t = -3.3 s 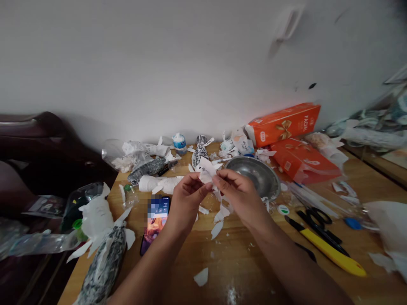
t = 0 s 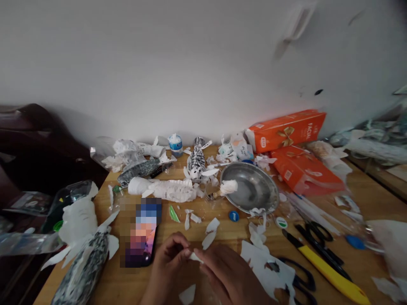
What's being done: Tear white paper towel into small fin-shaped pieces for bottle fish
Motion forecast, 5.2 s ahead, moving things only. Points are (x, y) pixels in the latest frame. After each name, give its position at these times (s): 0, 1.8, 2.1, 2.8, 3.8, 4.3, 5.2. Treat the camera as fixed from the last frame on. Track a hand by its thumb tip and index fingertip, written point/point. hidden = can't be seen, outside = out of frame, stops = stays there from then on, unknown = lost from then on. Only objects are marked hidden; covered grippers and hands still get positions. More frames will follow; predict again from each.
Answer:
small folded white paper towel piece: (195, 256) (174, 208) (180, 209) (200, 265) (194, 224) (190, 221) (194, 222)
left hand: (191, 249)/(187, 249) (165, 227)/(170, 221) (168, 229)/(175, 223) (191, 264)/(195, 259) (153, 237)/(159, 231) (172, 227)/(180, 216) (176, 224)/(183, 215)

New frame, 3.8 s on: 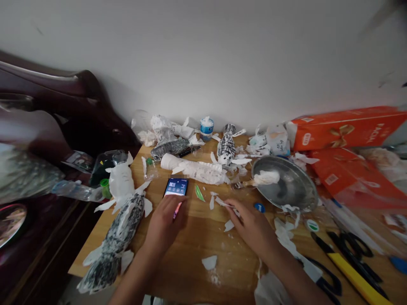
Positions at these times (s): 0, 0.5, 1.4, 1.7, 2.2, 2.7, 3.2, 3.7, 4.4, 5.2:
small folded white paper towel piece: (222, 202) (214, 200) (218, 201) (212, 200) (210, 197) (203, 202) (199, 212) (202, 214) (200, 214) (209, 214)
narrow white paper fin: (212, 202) (212, 202) (212, 202) (204, 205) (202, 219) (205, 220) (198, 236) (191, 254) (204, 225) (212, 227)
left hand: (185, 205)/(190, 201) (197, 202)/(205, 193) (203, 200)/(210, 193) (200, 196)/(203, 195) (202, 212)/(199, 206) (201, 217)/(199, 205) (196, 208)/(198, 202) (189, 207)/(195, 202) (188, 209)/(193, 202) (198, 209)/(202, 201)
right hand: (228, 208)/(224, 204) (219, 204)/(215, 197) (223, 204)/(219, 201) (216, 204)/(215, 201) (217, 198)/(211, 192) (208, 204)/(205, 203) (206, 214)/(197, 204) (200, 245)/(187, 226) (213, 235)/(212, 237) (221, 232)/(219, 226)

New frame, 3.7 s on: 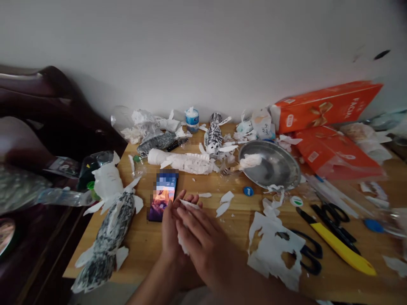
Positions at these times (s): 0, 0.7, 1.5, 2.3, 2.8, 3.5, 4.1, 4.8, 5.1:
small folded white paper towel piece: (189, 204) (189, 205) (198, 203) (200, 211) (200, 215) (201, 215) (201, 214) (203, 214) (200, 209)
narrow white paper fin: (182, 243) (193, 215) (201, 215) hidden hidden hidden hidden hidden hidden
left hand: (177, 199)/(183, 194) (177, 201)/(182, 194) (187, 200)/(191, 192) (189, 204)/(202, 200) (194, 205)/(197, 198) (192, 203)/(197, 197) (192, 202)/(198, 197) (196, 204)/(198, 198) (197, 206)/(195, 196)
right hand: (188, 233)/(174, 217) (202, 222)/(200, 224) (208, 218)/(206, 214) (208, 217)/(202, 215) (209, 221)/(198, 211) (212, 214)/(208, 212) (212, 212)/(211, 215) (219, 210)/(214, 213) (211, 215)/(208, 210)

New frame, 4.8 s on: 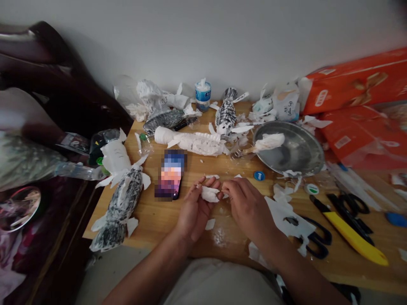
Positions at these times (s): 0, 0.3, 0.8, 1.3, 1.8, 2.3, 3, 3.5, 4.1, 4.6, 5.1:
small folded white paper towel piece: (210, 194) (207, 189) (207, 187) (207, 186) (210, 183) (212, 186) (204, 186) (200, 183) (199, 182) (201, 179) (199, 178)
narrow white paper fin: hidden hidden (210, 198) (209, 203) (209, 203) (216, 211) (212, 209) (209, 202) (205, 194) hidden hidden
small white paper scrap: hidden hidden hidden hidden hidden hidden hidden (203, 198) (223, 185) (215, 178) (215, 179)
left hand: (203, 184)/(205, 179) (204, 186)/(202, 176) (206, 190)/(203, 176) (207, 191)/(205, 175) (208, 190)/(204, 174) (213, 187)/(215, 178) (211, 187)/(210, 177) (195, 177)/(199, 178) (207, 176)/(211, 175) (213, 177)/(214, 176) (212, 178)/(211, 178)
right hand: (227, 191)/(221, 194) (218, 196)/(215, 191) (221, 192)/(218, 191) (215, 197)/(209, 196) (213, 196)/(211, 197) (221, 187)/(219, 187) (216, 189)/(211, 189) (206, 204)/(205, 195) (225, 188)/(224, 184) (221, 179)/(219, 180) (220, 181)/(219, 170)

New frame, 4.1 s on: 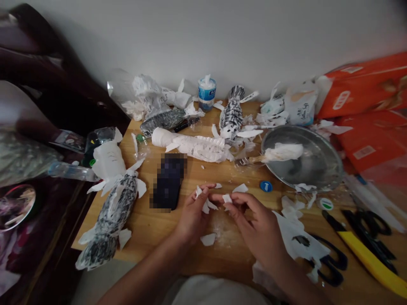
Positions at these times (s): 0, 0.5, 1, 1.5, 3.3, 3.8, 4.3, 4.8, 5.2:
small white paper scrap: (227, 198) (218, 190) (218, 191) (220, 193) (215, 192) (216, 194) (216, 192) (216, 194) (216, 196)
left hand: (209, 187)/(213, 185) (216, 188)/(216, 186) (215, 191)/(214, 188) (219, 194)/(219, 193) unknown
right hand: (229, 202)/(228, 198) (224, 191)/(223, 192) (224, 195)/(223, 181) (227, 192)/(223, 193) (215, 190)/(210, 191) (218, 191)/(213, 195) (220, 188)/(212, 193) (220, 188)/(213, 196) (220, 188)/(216, 199)

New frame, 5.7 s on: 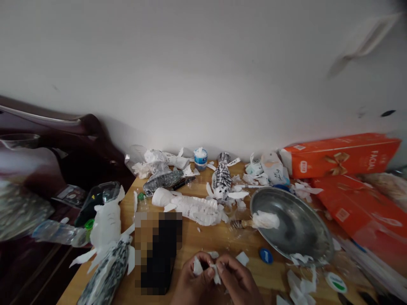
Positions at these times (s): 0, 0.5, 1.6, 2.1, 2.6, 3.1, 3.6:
small white paper scrap: (216, 273) (215, 272) (215, 261) (215, 261) (216, 268) (213, 272) (213, 266)
left hand: (213, 269)/(211, 269) (213, 269)/(211, 270) (208, 264)/(207, 256) (213, 266)/(209, 263) (212, 272)/(209, 267) (211, 274)/(209, 270) (207, 262)/(207, 248)
right hand: (217, 262)/(217, 277) (216, 263)/(215, 277) (214, 263)/(210, 264) (217, 261)/(212, 265) (219, 264)/(214, 273) (222, 264)/(215, 273) (219, 272)/(219, 238)

